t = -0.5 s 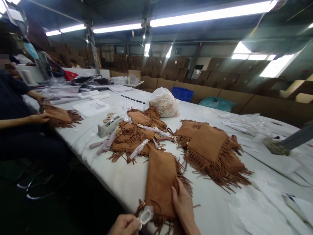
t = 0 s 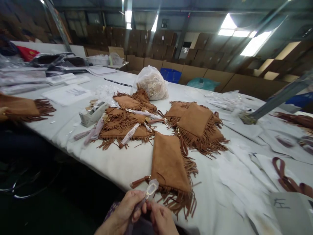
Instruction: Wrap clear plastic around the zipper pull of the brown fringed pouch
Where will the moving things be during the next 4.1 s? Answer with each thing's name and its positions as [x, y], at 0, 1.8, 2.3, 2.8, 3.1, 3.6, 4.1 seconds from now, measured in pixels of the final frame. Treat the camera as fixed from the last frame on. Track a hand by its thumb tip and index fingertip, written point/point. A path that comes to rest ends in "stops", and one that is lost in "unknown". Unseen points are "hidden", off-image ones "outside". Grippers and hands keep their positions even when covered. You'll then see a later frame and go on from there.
piece of clear tape: hidden outside outside outside [146, 201] [144, 198] [146, 202]
right hand: [152, 201]/[150, 219] outside outside unknown

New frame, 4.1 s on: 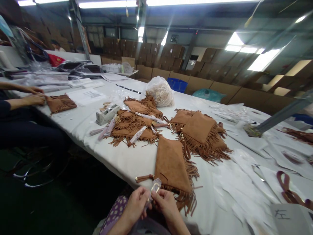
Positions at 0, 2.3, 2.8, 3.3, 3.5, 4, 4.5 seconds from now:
brown fringed pouch: [173, 165] [178, 172] stops
plastic-wrapped strap with metal clasp: [155, 188] hidden hidden hidden [171, 195] [171, 195] hidden
clear plastic sheet: hidden hidden hidden [227, 193] [227, 193] [227, 193] [225, 186]
right hand: [152, 190]/[155, 200] [189, 195]/[183, 196] outside [221, 201]/[224, 205] [222, 199]/[223, 206] [217, 198]/[219, 204] [218, 192]/[215, 190]

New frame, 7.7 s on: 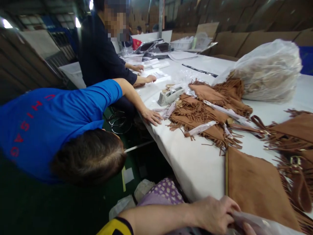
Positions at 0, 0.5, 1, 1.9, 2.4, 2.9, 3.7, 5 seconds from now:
brown fringed pouch: [259, 193] [256, 188] [262, 199] [272, 217] [267, 221] [268, 220] [270, 223] [274, 222]
clear plastic sheet: [259, 225] [259, 221] outside [209, 232] [205, 229] [222, 234] outside [204, 227]
left hand: [235, 224]/[242, 216] outside/[237, 224] [239, 230]/[247, 224] [221, 200]/[222, 220] [215, 234]/outside [230, 231]/outside outside/[222, 232] [222, 226]/[221, 224]

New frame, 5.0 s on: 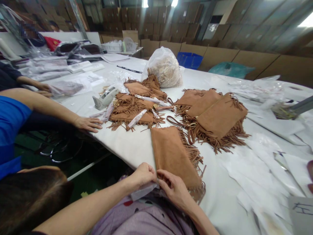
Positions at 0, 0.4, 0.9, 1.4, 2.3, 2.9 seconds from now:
clear plastic sheet: [144, 191] [143, 189] [151, 180] [153, 182] [154, 186] [153, 188]
left hand: [157, 180]/[156, 179] [154, 173]/[152, 172] [149, 177]/[150, 179] [152, 185]/[150, 180] [157, 180]/[150, 182] [154, 184]/[151, 191]
right hand: [161, 180]/[156, 174] [157, 179]/[155, 181] [156, 182]/[154, 176] [156, 178]/[160, 185] [160, 187]/[154, 185] [157, 183]/[154, 187]

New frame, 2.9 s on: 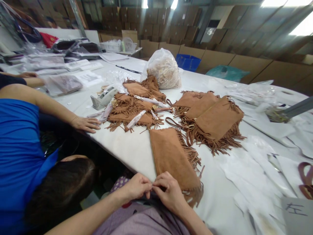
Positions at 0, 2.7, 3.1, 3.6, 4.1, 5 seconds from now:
clear plastic sheet: [152, 191] [156, 191] [152, 189] [148, 187] [147, 186] [150, 190]
piece of clear tape: hidden [180, 214] [152, 191] hidden hidden hidden
left hand: [152, 187]/[150, 194] [153, 190]/[151, 203] [150, 192]/[152, 201] [147, 188]/[150, 199] [144, 188]/[149, 192] [150, 190]/[147, 191]
right hand: [156, 185]/[153, 189] [175, 212]/[172, 217] [154, 191]/[151, 194] [150, 187]/[155, 178] [146, 184]/[155, 176] [156, 193]/[153, 182]

